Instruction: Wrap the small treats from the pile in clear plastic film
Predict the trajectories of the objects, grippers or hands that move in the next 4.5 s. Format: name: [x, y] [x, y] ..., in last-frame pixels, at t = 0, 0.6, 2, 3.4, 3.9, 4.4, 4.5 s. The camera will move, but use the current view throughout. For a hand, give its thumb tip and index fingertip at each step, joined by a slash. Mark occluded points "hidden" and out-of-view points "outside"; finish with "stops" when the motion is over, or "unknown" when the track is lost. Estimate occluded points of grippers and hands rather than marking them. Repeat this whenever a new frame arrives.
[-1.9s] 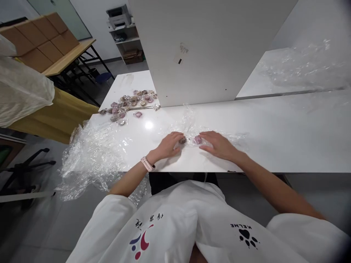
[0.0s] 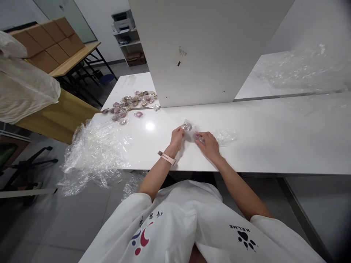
treats wrapped in clear film: [192, 132] [187, 130] [249, 85] [249, 90] [249, 90] hidden hidden
clear plastic film sheet: hidden hidden hidden [260, 124] [237, 132] [201, 132] [201, 132]
heap of clear plastic film: [304, 73] [304, 73] [304, 73] [315, 110] [307, 109] [297, 108] [297, 108]
left hand: [184, 128]/[187, 128] [183, 126]/[185, 131] [182, 150]/[182, 140] [232, 144]/[239, 140] [186, 154]/[195, 153] [174, 138]/[175, 132] [169, 128]/[167, 121]
right hand: [197, 140]/[197, 135] [206, 145]/[197, 149] [243, 88]/[244, 81] [264, 116]/[271, 106] unknown

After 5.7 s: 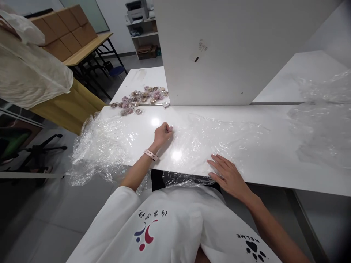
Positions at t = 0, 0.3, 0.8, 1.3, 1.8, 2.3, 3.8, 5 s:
clear plastic film sheet: [206, 146] [206, 146] [210, 147] [207, 143] [207, 142] [206, 148] [211, 143] [284, 81]
pair of small treats: [171, 129] [181, 137] [202, 152] [202, 152] [201, 148] [202, 152] [210, 142] [284, 78]
left hand: [170, 130]/[169, 130] [194, 141]/[205, 136] [167, 170]/[184, 161] [190, 131]/[187, 131] [192, 150]/[201, 142] [192, 146]/[192, 142] [208, 142]/[207, 139] [184, 158]/[185, 150]
right hand: [209, 175]/[204, 161] [208, 180]/[206, 161] [209, 179]/[201, 175] [218, 148]/[217, 147] [207, 158]/[206, 147] [215, 153]/[216, 149] [225, 155]/[219, 154] [277, 92]/[267, 93]

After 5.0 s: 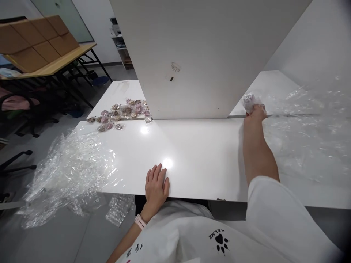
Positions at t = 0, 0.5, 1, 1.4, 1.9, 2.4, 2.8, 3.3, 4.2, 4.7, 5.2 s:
clear plastic film sheet: hidden hidden [253, 174] [167, 180] [172, 181] [170, 183] [162, 179] [162, 179] [162, 179] [174, 183] [182, 172]
pair of small treats: hidden hidden hidden hidden hidden hidden [144, 124] [149, 121] [167, 171] stops
left hand: [166, 178]/[166, 170] [166, 178]/[166, 169] [170, 179]/[171, 172] [151, 170]/[146, 162] [144, 156]/[143, 155] [172, 160]/[172, 155] [131, 136]/[130, 129] [152, 123]/[153, 115] [172, 185]/[175, 169] [148, 192]/[153, 190] [177, 140]/[178, 134]
right hand: [246, 112]/[238, 112] [232, 129]/[237, 123] [227, 167]/[224, 161] [183, 184]/[181, 174] [199, 172]/[201, 161] [196, 187]/[191, 172] [196, 167]/[194, 159] [185, 162]/[182, 153] [194, 160]/[192, 150] [175, 199]/[170, 195] [199, 165]/[201, 164]

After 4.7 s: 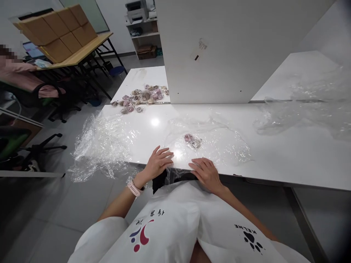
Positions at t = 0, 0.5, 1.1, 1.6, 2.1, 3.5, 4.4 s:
clear plastic film sheet: [202, 144] [207, 139] [208, 135] [208, 144] [209, 143] [228, 147] hidden
pair of small treats: [192, 141] [192, 141] [199, 137] [204, 147] [207, 143] [222, 149] hidden
left hand: [169, 162]/[173, 161] [198, 117]/[200, 112] [192, 135]/[196, 132] [196, 149]/[196, 142] [196, 134]/[192, 139] [217, 148]/[212, 142] [189, 153]/[190, 145]
right hand: [194, 170]/[189, 167] [218, 142]/[219, 143] [204, 143]/[202, 135] [212, 152]/[213, 146] [220, 141]/[221, 146] [233, 142]/[215, 142] [254, 79]/[251, 87]

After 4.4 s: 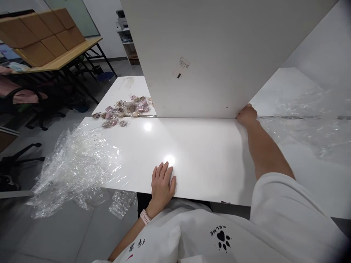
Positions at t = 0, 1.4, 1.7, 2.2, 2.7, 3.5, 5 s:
clear plastic film sheet: hidden [183, 167] [171, 164] [178, 181] [182, 182] [186, 169] [191, 163]
pair of small treats: hidden hidden hidden hidden [101, 149] [101, 149] [125, 130]
left hand: [173, 178]/[174, 168] [165, 165]/[172, 167] [157, 165]/[155, 153] [168, 170]/[172, 167] [166, 170]/[173, 165] [150, 144]/[147, 134] [128, 131]/[131, 127]
right hand: [238, 98]/[235, 105] [195, 192]/[196, 168] [203, 195]/[205, 175] [200, 178]/[192, 166] [184, 180]/[181, 171] [217, 149]/[229, 137] [188, 164]/[190, 151]

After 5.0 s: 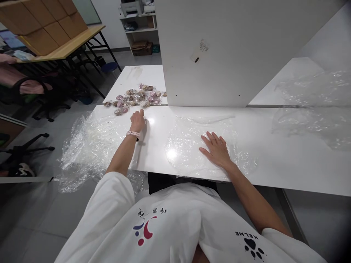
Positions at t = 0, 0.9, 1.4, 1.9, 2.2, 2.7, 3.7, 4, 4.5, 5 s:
clear plastic film sheet: [203, 148] [205, 149] [202, 142] [201, 142] [201, 150] [200, 152] [204, 146] [207, 157] [228, 153] hidden
pair of small treats: [139, 115] [202, 154] [202, 154] [201, 149] [200, 156] [202, 155] [207, 146] [212, 159] [231, 153] hidden
left hand: [141, 117]/[144, 113] [174, 174]/[178, 173] [178, 137]/[177, 141] [193, 154]/[196, 145] [188, 146]/[187, 147] [186, 148]/[186, 150] [201, 141]/[206, 143] [206, 151]/[205, 157] [198, 158]/[198, 156] [184, 159]/[185, 151]
right hand: [201, 148]/[202, 137] [211, 180]/[208, 170] [217, 145]/[220, 149] [211, 154]/[205, 145] [211, 152]/[212, 156] [219, 156]/[216, 157] [212, 156]/[210, 154] [222, 158]/[209, 155] [235, 148]/[233, 146] unknown

